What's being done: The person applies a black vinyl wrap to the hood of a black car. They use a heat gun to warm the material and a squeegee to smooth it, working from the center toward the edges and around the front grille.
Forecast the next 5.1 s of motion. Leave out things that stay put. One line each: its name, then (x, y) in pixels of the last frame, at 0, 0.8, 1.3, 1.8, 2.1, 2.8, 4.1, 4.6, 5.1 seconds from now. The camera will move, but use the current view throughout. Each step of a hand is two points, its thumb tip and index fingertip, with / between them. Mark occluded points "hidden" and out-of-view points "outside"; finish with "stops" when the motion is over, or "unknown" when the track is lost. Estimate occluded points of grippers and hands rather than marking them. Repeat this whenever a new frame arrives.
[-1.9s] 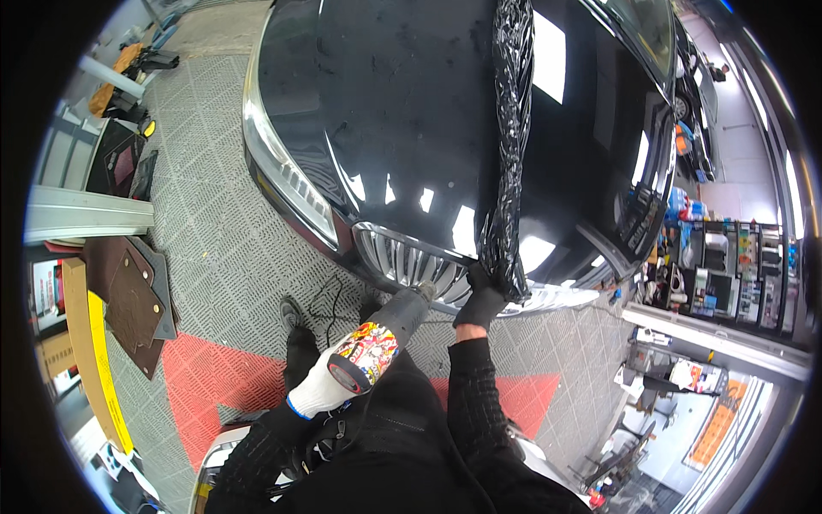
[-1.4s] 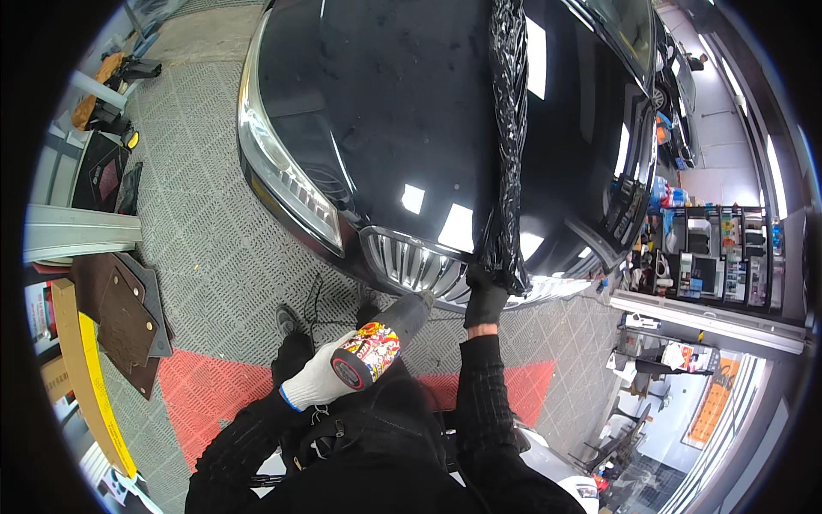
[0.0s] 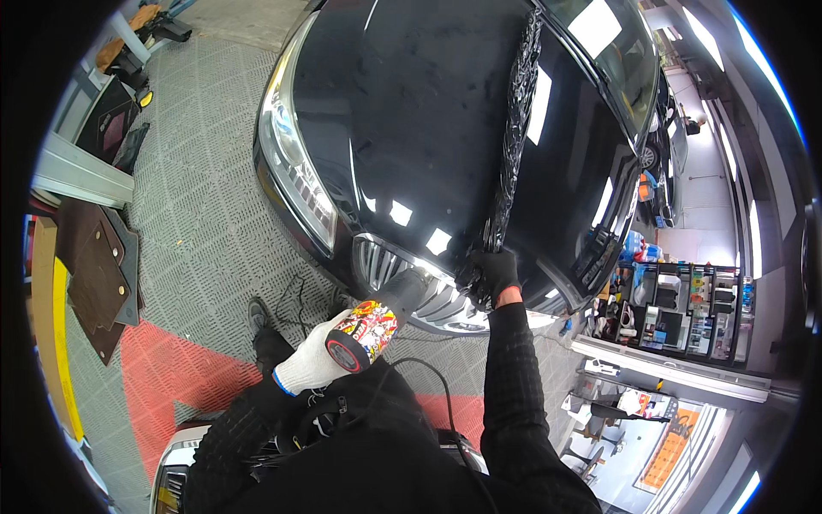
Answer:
heat gun with colorful stickers: (378, 320) (371, 324) (338, 320) (348, 295) (366, 286) (365, 272) (361, 249) (354, 232) (339, 236)
crumpled black vinyl film: (512, 148) (516, 149) (515, 148) (518, 145) (518, 150) (521, 150) (512, 141) (520, 131) (500, 142)
left hand: (359, 347)/(367, 312) (364, 375)/(359, 322) (323, 375)/(320, 317) (336, 346)/(331, 294) (355, 335)/(352, 285) (348, 318)/(347, 265) (351, 294)/(352, 264) (340, 277)/(347, 255) (330, 284)/(337, 260)
right hand: (471, 252)/(472, 251) (476, 257)/(476, 255) (486, 224)/(490, 223) (494, 212)/(500, 217) (491, 219)/(494, 218) (490, 224)/(491, 226) (497, 186)/(498, 192) (512, 154)/(531, 152) (512, 129)/(502, 137)

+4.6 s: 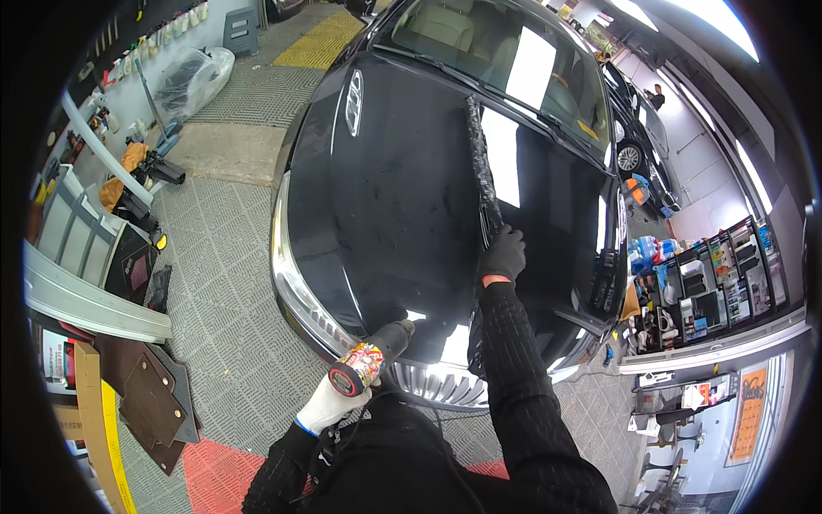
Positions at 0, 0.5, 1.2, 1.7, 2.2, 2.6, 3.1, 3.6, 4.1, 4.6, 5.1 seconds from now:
heat gun with colorful stickers: (372, 356) (361, 362) (356, 375) (348, 362) (340, 350) (336, 350) (316, 342) (334, 377) (365, 400) (385, 408) (387, 414)
crumpled black vinyl film: (491, 218) (478, 233) (472, 238) (464, 218) (465, 216) (469, 217) (468, 239) (482, 239) (491, 236) (489, 246) (490, 249)
left hand: (370, 392)/(372, 375) (363, 400)/(364, 381) (356, 411)/(355, 389) (351, 400)/(350, 382) (352, 390)/(350, 367) (351, 386)/(347, 369) (313, 389)/(320, 362) (328, 417)/(336, 395) (364, 439)/(368, 415) (388, 442)/(386, 418) (392, 448)/(388, 422)
right hand: (490, 242)/(506, 233) (483, 218)/(479, 226) (469, 264)/(491, 252) (467, 177)/(492, 162) (456, 125)/(473, 111) (454, 138)/(467, 120) (451, 297)/(481, 273) (468, 343)/(493, 311) (472, 345)/(488, 347) (471, 346)/(477, 351) (473, 349)/(472, 345)

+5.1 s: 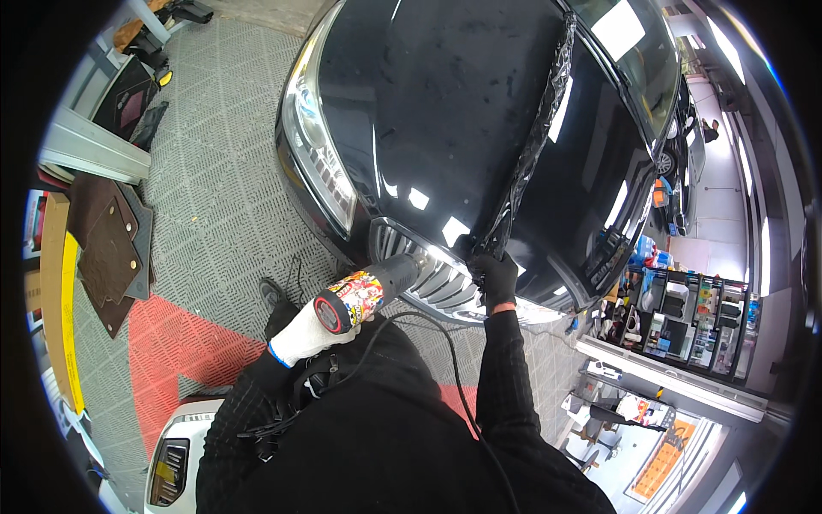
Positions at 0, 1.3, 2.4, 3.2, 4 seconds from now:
heat gun with colorful stickers: (366, 292) (356, 272) (360, 255) (354, 235) (343, 244)
crumpled black vinyl film: (532, 154) (539, 135) (541, 151) stops
left hand: (360, 335)/(364, 302) (345, 317)/(356, 284) (340, 301)/(355, 278) (336, 280)/(348, 258) (324, 287)/(336, 263)
right hand: (477, 250)/(476, 247) (491, 222)/(497, 223) (493, 241)/(492, 233) (502, 218)/(502, 205) (477, 244)/(506, 248)

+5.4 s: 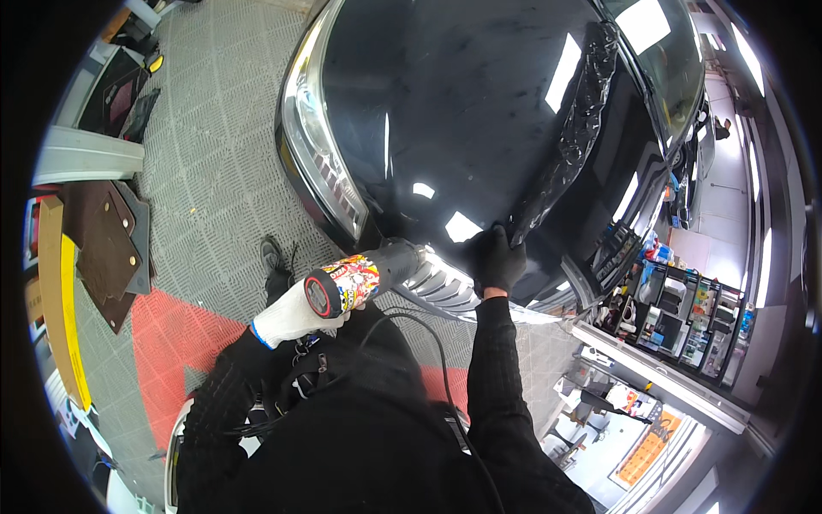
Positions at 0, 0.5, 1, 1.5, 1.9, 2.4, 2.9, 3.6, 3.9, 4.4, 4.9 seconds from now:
heat gun with colorful stickers: (362, 278) (368, 288) (362, 289) (355, 291) (353, 279) (330, 276) (318, 279) (331, 236) (335, 218) (351, 197) (362, 150)
crumpled black vinyl film: (569, 157) (571, 156) (571, 156) (567, 160) (565, 165) (566, 162) (570, 159) (564, 167) (556, 169) (547, 160) (557, 166)
left hand: (347, 322)/(354, 295) (355, 331)/(360, 305) (347, 332)/(353, 304) (342, 332)/(348, 305) (338, 319)/(345, 291) (304, 323)/(318, 288) (292, 323)/(306, 289) (298, 280)/(310, 245) (290, 256)/(314, 217) (310, 235)/(331, 205) (311, 176)/(335, 166)
right hand: (503, 227)/(505, 234) (503, 225)/(498, 227) (508, 222)/(496, 236) (509, 224)/(495, 239) (491, 238)/(489, 245) (479, 258)/(488, 260) (481, 263)/(482, 260) (483, 270)/(481, 264) (472, 276)/(472, 270) (448, 263)/(469, 264) (506, 225)/(528, 241)

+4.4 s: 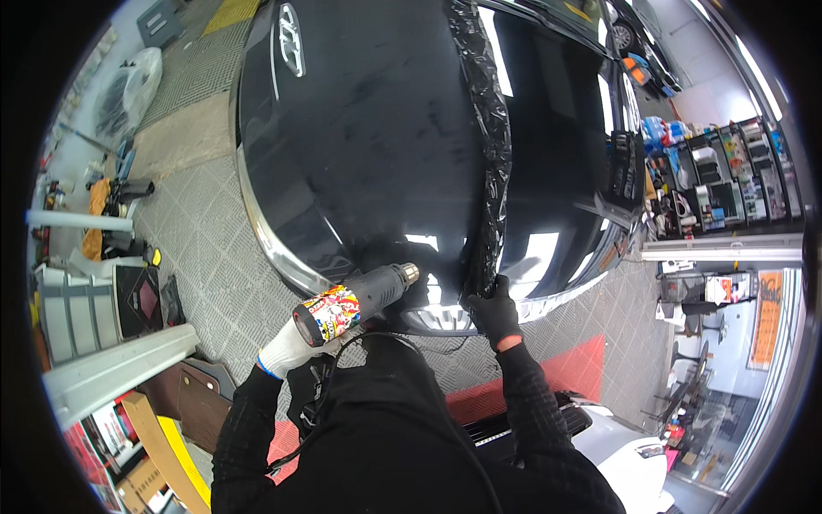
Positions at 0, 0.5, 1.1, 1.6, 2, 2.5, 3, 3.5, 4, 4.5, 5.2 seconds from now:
heat gun with colorful stickers: (353, 302) (337, 268) (342, 251) (374, 276) (360, 261) (359, 263) (355, 247) (359, 243) (369, 249) stops
crumpled black vinyl film: (495, 154) (509, 150) (506, 161) (512, 170) (514, 156) (509, 151) (503, 153) (513, 155) (521, 150) (517, 145) (511, 136)
left hand: (340, 346)/(343, 315) (314, 309)/(326, 291) (315, 288)/(332, 276) (345, 312)/(350, 283) (337, 296)/(345, 278) (333, 300)/(341, 276) (332, 281)/(348, 263) (333, 275)/(347, 258) (344, 281)/(349, 265) stops
right hand: (467, 296)/(487, 284) (499, 233)/(527, 232) (485, 219)/(500, 239) (490, 220)/(498, 246) (494, 223)/(498, 243) (488, 222)/(490, 252) (479, 229)/(484, 257) (503, 189)/(531, 199) (497, 191)/(510, 206) (491, 194)/(495, 208) (485, 183)/(489, 207)

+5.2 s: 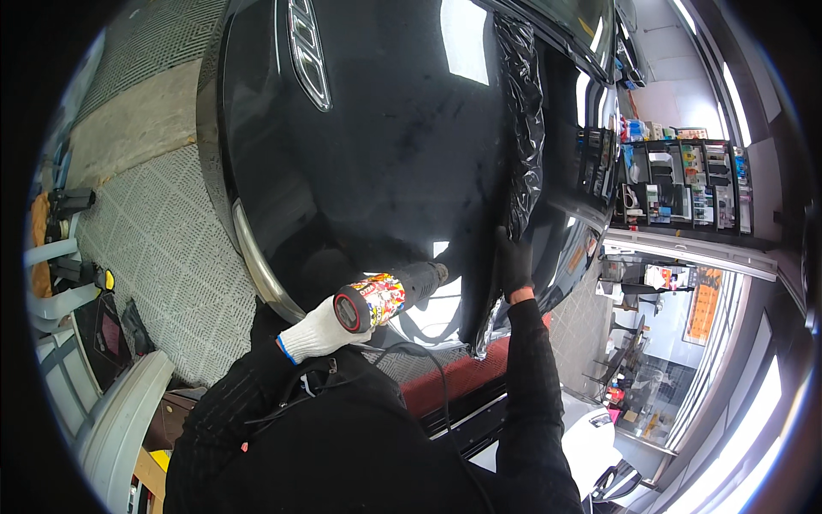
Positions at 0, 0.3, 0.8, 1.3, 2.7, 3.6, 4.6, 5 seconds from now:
heat gun with colorful stickers: (389, 294) (385, 291) (375, 279) (367, 271) (385, 278) (335, 252) (355, 210) (346, 204)
crumpled black vinyl film: (525, 180) (522, 179) (524, 172) (514, 168) (528, 177) (492, 165) (513, 167) (512, 169)
left hand: (368, 335)/(370, 313) (369, 333)/(365, 306) (360, 321)/(362, 302) (353, 313)/(356, 293) (366, 319)/(362, 271) (314, 300)/(328, 288) (336, 278)/(351, 258) (324, 264)/(338, 243)
right hand: (497, 227)/(494, 244) (492, 233)/(492, 247) (506, 199)/(531, 209) (495, 189)/(507, 207) (503, 203)/(516, 217) (463, 192)/(477, 205) (490, 196)/(497, 206) (494, 208)/(515, 219)

